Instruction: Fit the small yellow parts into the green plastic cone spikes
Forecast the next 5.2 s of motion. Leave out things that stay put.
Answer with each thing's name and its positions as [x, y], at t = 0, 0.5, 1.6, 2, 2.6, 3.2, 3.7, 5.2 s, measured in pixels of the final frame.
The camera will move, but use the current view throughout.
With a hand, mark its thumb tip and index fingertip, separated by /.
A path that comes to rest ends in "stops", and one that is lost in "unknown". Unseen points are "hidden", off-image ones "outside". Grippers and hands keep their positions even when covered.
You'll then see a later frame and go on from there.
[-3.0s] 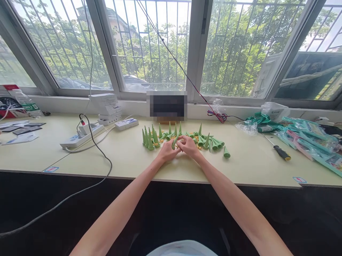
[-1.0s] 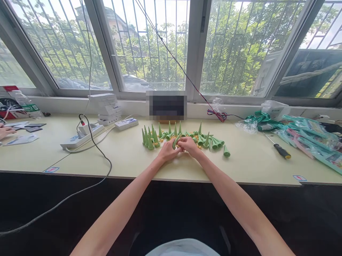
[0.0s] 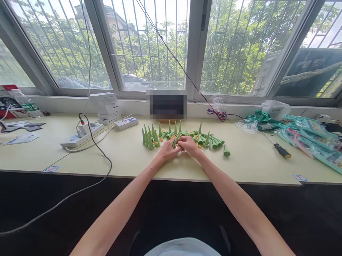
right hand: [180, 144]/[178, 146] [179, 144]/[177, 146] [179, 145]/[178, 142] [178, 145]/[178, 143] [176, 145]/[178, 144] [174, 146]/[177, 147] stops

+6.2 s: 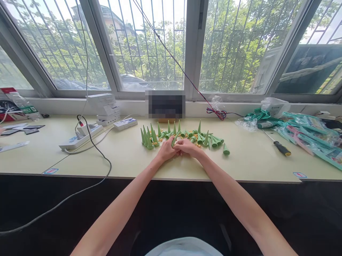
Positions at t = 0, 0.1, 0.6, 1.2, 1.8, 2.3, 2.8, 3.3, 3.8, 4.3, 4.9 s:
right hand: [174, 148]/[177, 151] [174, 148]/[177, 151] [174, 149]/[177, 150] [175, 149]/[178, 150] [175, 149]/[180, 150] [174, 147]/[180, 148] [176, 150]/[181, 150] [177, 148]/[180, 150] [176, 147]/[178, 151] [175, 142]/[177, 150] [173, 139]/[177, 148]

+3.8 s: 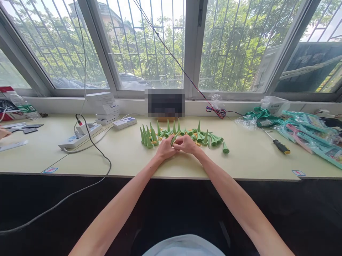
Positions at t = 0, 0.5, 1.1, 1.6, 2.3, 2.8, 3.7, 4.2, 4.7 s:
left hand: [176, 148]/[176, 143] [177, 144]/[176, 141] [178, 143]/[177, 141] [178, 144]/[174, 135] [176, 142]/[175, 136] [176, 143]/[175, 138] [176, 143]/[176, 138] stops
right hand: [176, 146]/[177, 150] [175, 141]/[177, 149] [173, 138]/[176, 146] [172, 140]/[174, 143] [176, 139]/[175, 142] [175, 139]/[175, 144] [175, 139]/[174, 144] [175, 139]/[174, 143] [173, 141]/[173, 143]

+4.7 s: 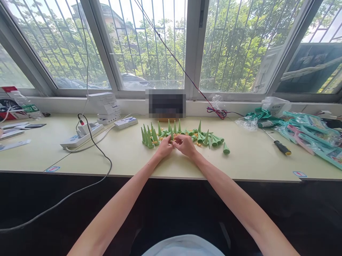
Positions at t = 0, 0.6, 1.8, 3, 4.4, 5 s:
green plastic cone spike: [172, 137] [173, 136] [175, 142] [175, 147] stops
left hand: [174, 143]/[178, 141] [175, 144]/[176, 144] [181, 146]/[175, 138] [169, 142]/[170, 145] [169, 143]/[171, 146] [171, 140]/[172, 143]
right hand: [173, 142]/[174, 143] [174, 142]/[178, 145] [188, 130]/[189, 137] [173, 135]/[171, 135] [171, 137]/[170, 138] [178, 130]/[179, 133]

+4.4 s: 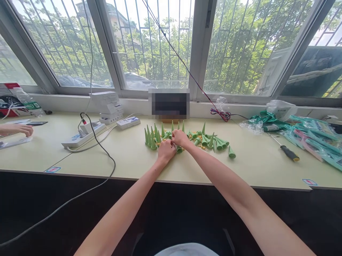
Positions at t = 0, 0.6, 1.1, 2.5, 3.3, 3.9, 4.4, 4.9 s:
left hand: [172, 144]/[174, 148] [174, 141]/[175, 145] [179, 139]/[179, 144] [179, 140]/[178, 145] [177, 138]/[177, 144] [177, 138]/[177, 143] [178, 138]/[176, 145] [184, 147]/[180, 144]
right hand: [174, 138]/[173, 139] [182, 131]/[182, 135] [184, 136]/[182, 139] [179, 141]/[180, 143] [180, 140]/[180, 141] [182, 139]/[180, 141] [187, 136]/[185, 139] [188, 138]/[187, 139]

